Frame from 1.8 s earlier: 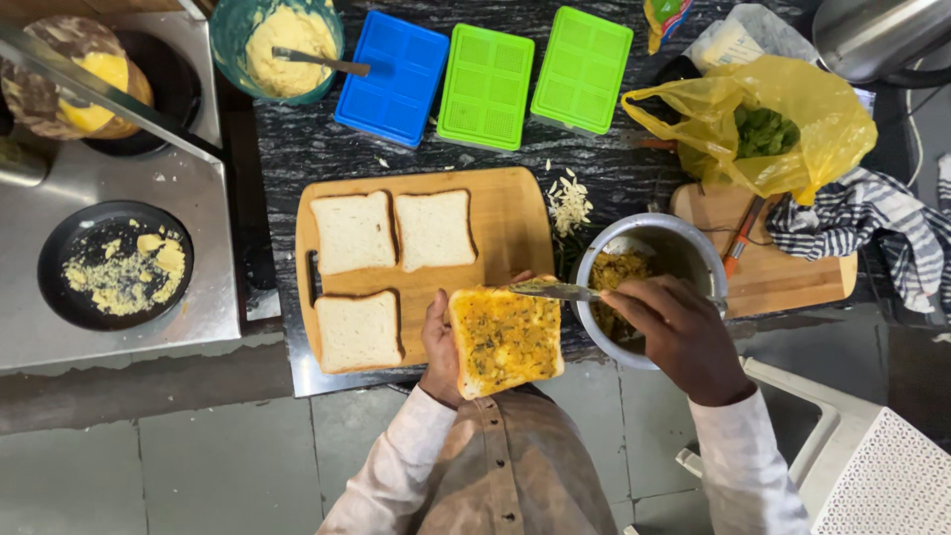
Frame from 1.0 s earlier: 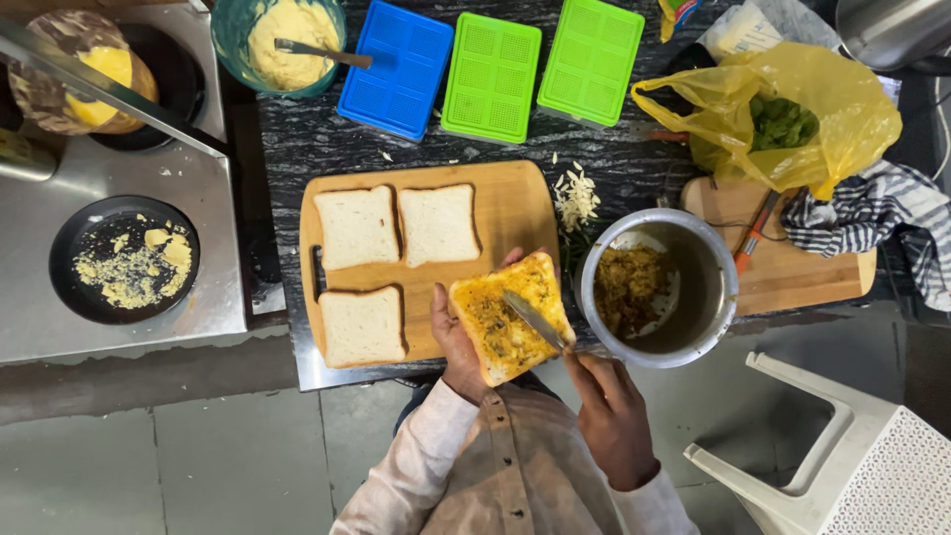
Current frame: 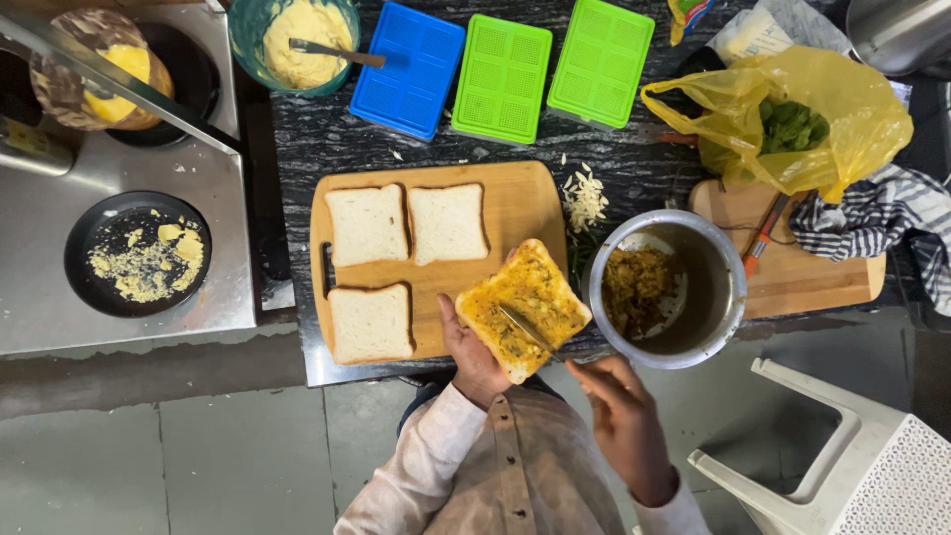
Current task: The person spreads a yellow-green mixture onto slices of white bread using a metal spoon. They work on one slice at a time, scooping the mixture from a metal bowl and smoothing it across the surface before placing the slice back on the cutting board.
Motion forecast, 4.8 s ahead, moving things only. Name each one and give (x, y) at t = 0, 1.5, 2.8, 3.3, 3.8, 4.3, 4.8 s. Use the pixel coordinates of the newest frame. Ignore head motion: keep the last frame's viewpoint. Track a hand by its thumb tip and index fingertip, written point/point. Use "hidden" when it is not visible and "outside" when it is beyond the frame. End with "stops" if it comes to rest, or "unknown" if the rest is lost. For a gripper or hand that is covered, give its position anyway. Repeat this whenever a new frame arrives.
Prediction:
bread slice with yellow-green spread: (523, 311) (507, 293) (513, 319) (537, 328) (544, 334) (526, 349) (512, 346)
metal spreading knife: (535, 336) (536, 367) (653, 315) (612, 291) (605, 289) (585, 332) (618, 328)
left hand: (435, 290)/(516, 256) (410, 288)/(490, 238) (442, 293)/(510, 268) (467, 293)/(539, 277) (474, 297)/(547, 286) (439, 317)/(529, 302) (419, 307)/(518, 292)
right hand: (592, 394)/(568, 358) (589, 427)/(564, 384) (673, 365)/(669, 341) (608, 314)/(602, 296) (615, 321)/(610, 307) (620, 378)/(615, 357) (650, 364)/(649, 343)

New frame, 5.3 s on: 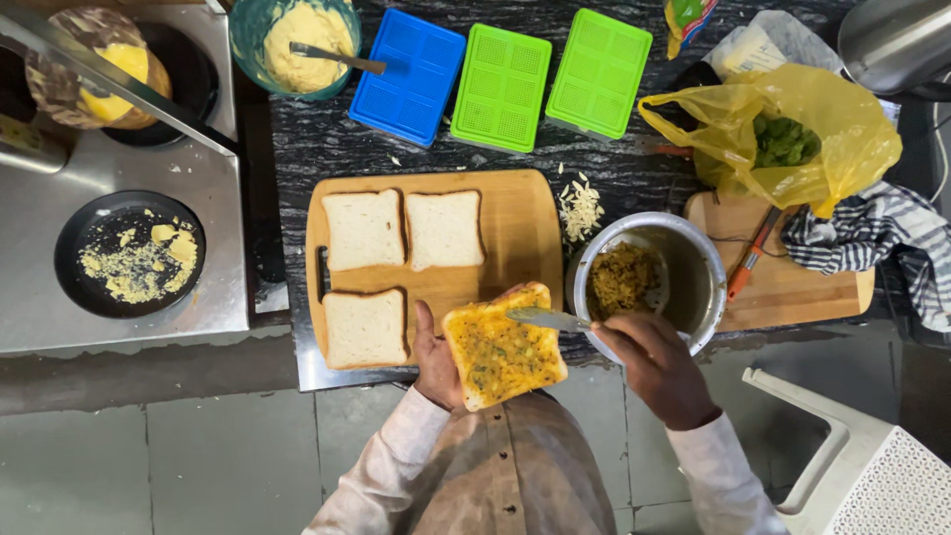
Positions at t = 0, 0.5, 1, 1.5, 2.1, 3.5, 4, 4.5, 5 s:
bread slice with yellow-green spread: (504, 346) (503, 339) (488, 327) (527, 323) (486, 322) (485, 313) (497, 302) (520, 302) (523, 297)
metal spreading knife: (557, 320) (571, 348) (640, 317) (607, 322) (617, 335) (566, 323) (550, 302) (537, 304) (506, 313)
left hand: (411, 300)/(513, 297) (400, 298)/(514, 278) (403, 296)/(484, 289) (462, 285)/(532, 283) (399, 315)/(469, 290) (382, 292)/(494, 259) (419, 292)/(498, 259) (443, 300)/(500, 252) (460, 299)/(490, 253)
right hand: (621, 351)/(597, 325) (629, 389)/(610, 363) (670, 367)/(663, 342) (614, 346)/(605, 329) (645, 375)/(636, 358) (594, 359)/(587, 343) (579, 357)/(572, 327) (557, 359)/(556, 331) (528, 375)/(522, 344)

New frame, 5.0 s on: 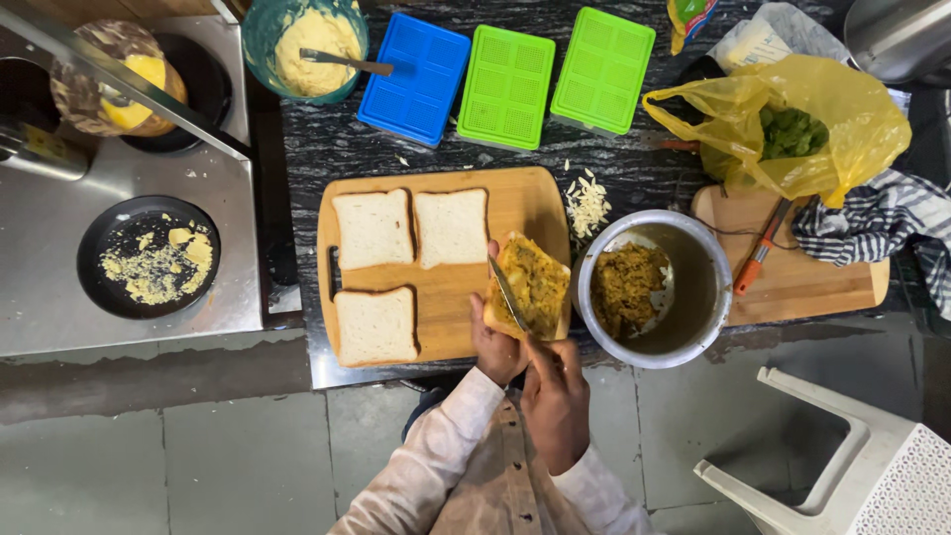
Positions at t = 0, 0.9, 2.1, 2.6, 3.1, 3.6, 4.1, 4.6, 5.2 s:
bread slice with yellow-green spread: (529, 288) (527, 286) (528, 288) (532, 325) (532, 332) (531, 310) (532, 308) (537, 296) (544, 310)
metal spreading knife: (513, 305) (516, 304) (493, 329) (549, 286) (555, 303) (526, 323) (549, 353) (541, 351) (526, 310)
left hand: (467, 291)/(495, 245) (462, 278)/(503, 233) (467, 270)/(511, 237) (462, 280)/(528, 285) (463, 278)/(545, 268) (457, 267)/(531, 246) (453, 265)/(534, 242) (447, 265)/(528, 232) (459, 263)/(557, 243)
right hand: (536, 365)/(529, 334) (538, 375)/(532, 338) (539, 396)/(526, 367) (618, 322)/(594, 301) (613, 344)/(597, 320) (579, 376)/(565, 350) (599, 402)/(583, 378) (590, 404)/(571, 375) (601, 351)/(575, 324)

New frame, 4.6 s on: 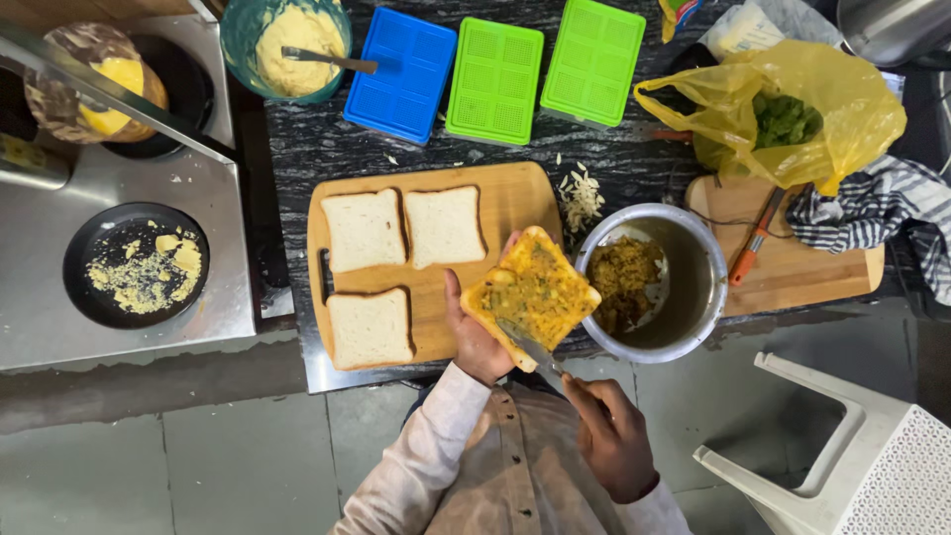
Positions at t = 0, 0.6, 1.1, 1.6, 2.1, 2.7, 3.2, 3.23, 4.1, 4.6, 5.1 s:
bread slice with yellow-green spread: (530, 297) (538, 311) (523, 288) (521, 283) (519, 281) (511, 281) (506, 290) (506, 290) (517, 328) (512, 329) (526, 333)
metal spreading knife: (536, 352) (520, 313) (543, 358) (535, 334) (556, 355) (553, 343) (526, 327) (525, 327) (607, 314) (611, 325) (563, 340)
left hand: (440, 268)/(521, 233) (451, 266)/(550, 244) (425, 266)/(508, 227) (421, 282)/(495, 227) (416, 282)/(490, 224) (417, 306)/(471, 228) (448, 324)/(452, 231) (448, 324)/(452, 231) (416, 310)/(503, 253) (406, 307)/(499, 249) (420, 303)/(523, 264)
right hand: (586, 405)/(566, 377) (595, 352)/(570, 325) (602, 400)/(582, 376) (574, 379)/(566, 361) (582, 394)/(577, 380) (560, 405)/(566, 383) (525, 403)/(534, 376) (523, 404)/(532, 376) (624, 380)/(629, 355) (651, 383)/(643, 363) (615, 400)/(601, 375)

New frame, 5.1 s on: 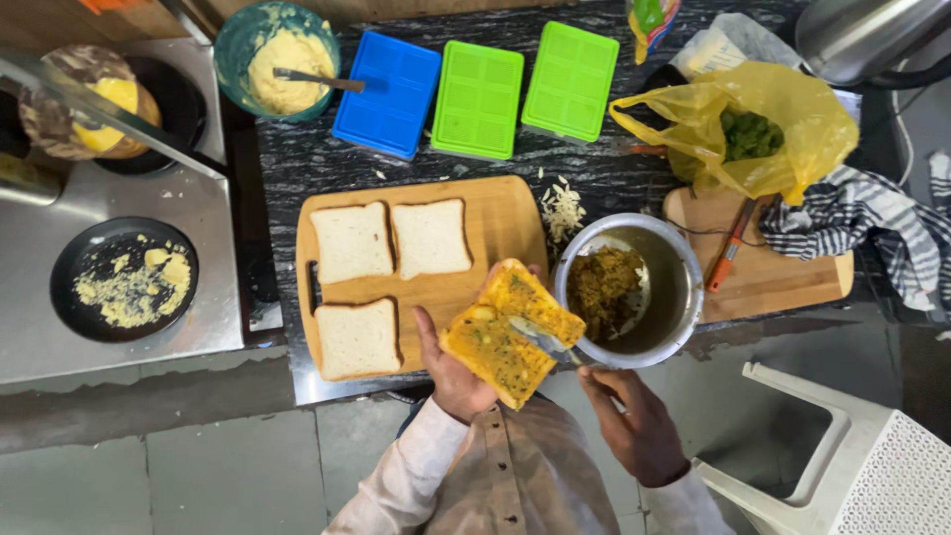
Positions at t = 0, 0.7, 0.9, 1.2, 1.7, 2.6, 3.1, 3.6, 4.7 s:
bread slice with yellow-green spread: (511, 333) (506, 337) (494, 335) (475, 331) (503, 219) (463, 343) (462, 324) stops
metal spreading knife: (548, 340) (501, 334) (502, 341) (600, 340) (689, 339) (559, 347) (552, 351) (574, 385) (513, 343)
left hand: (407, 306)/(506, 266) (422, 306)/(496, 268) (404, 309)/(480, 274) (398, 302)/(475, 294) (434, 165)/(505, 180) (413, 315)/(425, 307) (512, 327)/(514, 302) (540, 314)/(542, 303) (411, 370)/(406, 350)
right hand: (601, 396)/(586, 372) (549, 386)/(533, 358) (553, 396)/(535, 368) (630, 386)/(623, 363) (700, 394)/(700, 378) (565, 388)/(566, 372) (563, 388)/(561, 373) (583, 423)/(583, 406) (544, 379)/(538, 364)

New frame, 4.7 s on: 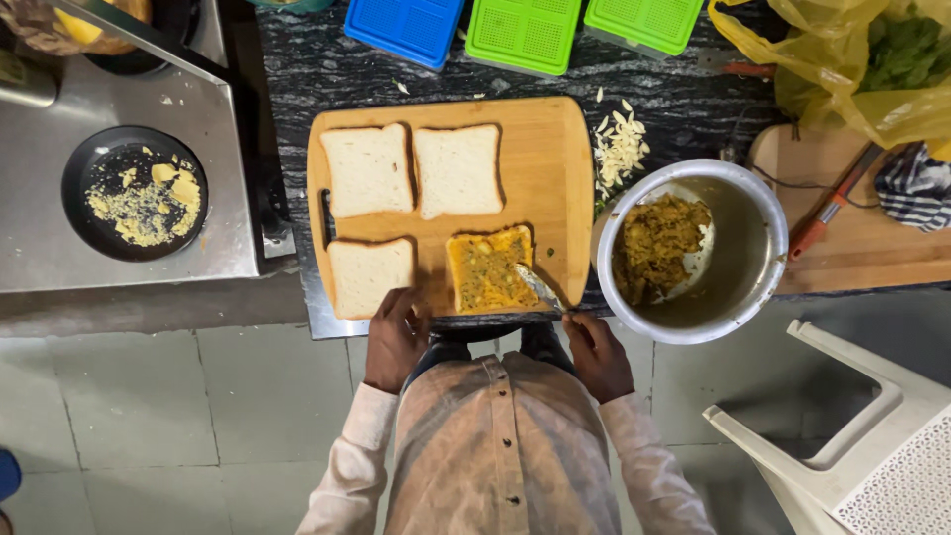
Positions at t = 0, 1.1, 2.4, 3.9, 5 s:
metal spreading knife: (544, 291) (557, 309) (623, 257) (636, 237) hidden
left hand: (426, 313)/(422, 291) (469, 317)/(453, 313) (595, 294)/(572, 242) (605, 301)/(573, 242) (398, 298)/(357, 275)
right hand: (573, 335)/(569, 318) (586, 345)/(578, 329) (635, 287)/(626, 267) (656, 266)/(646, 252) (661, 293)/(665, 261)

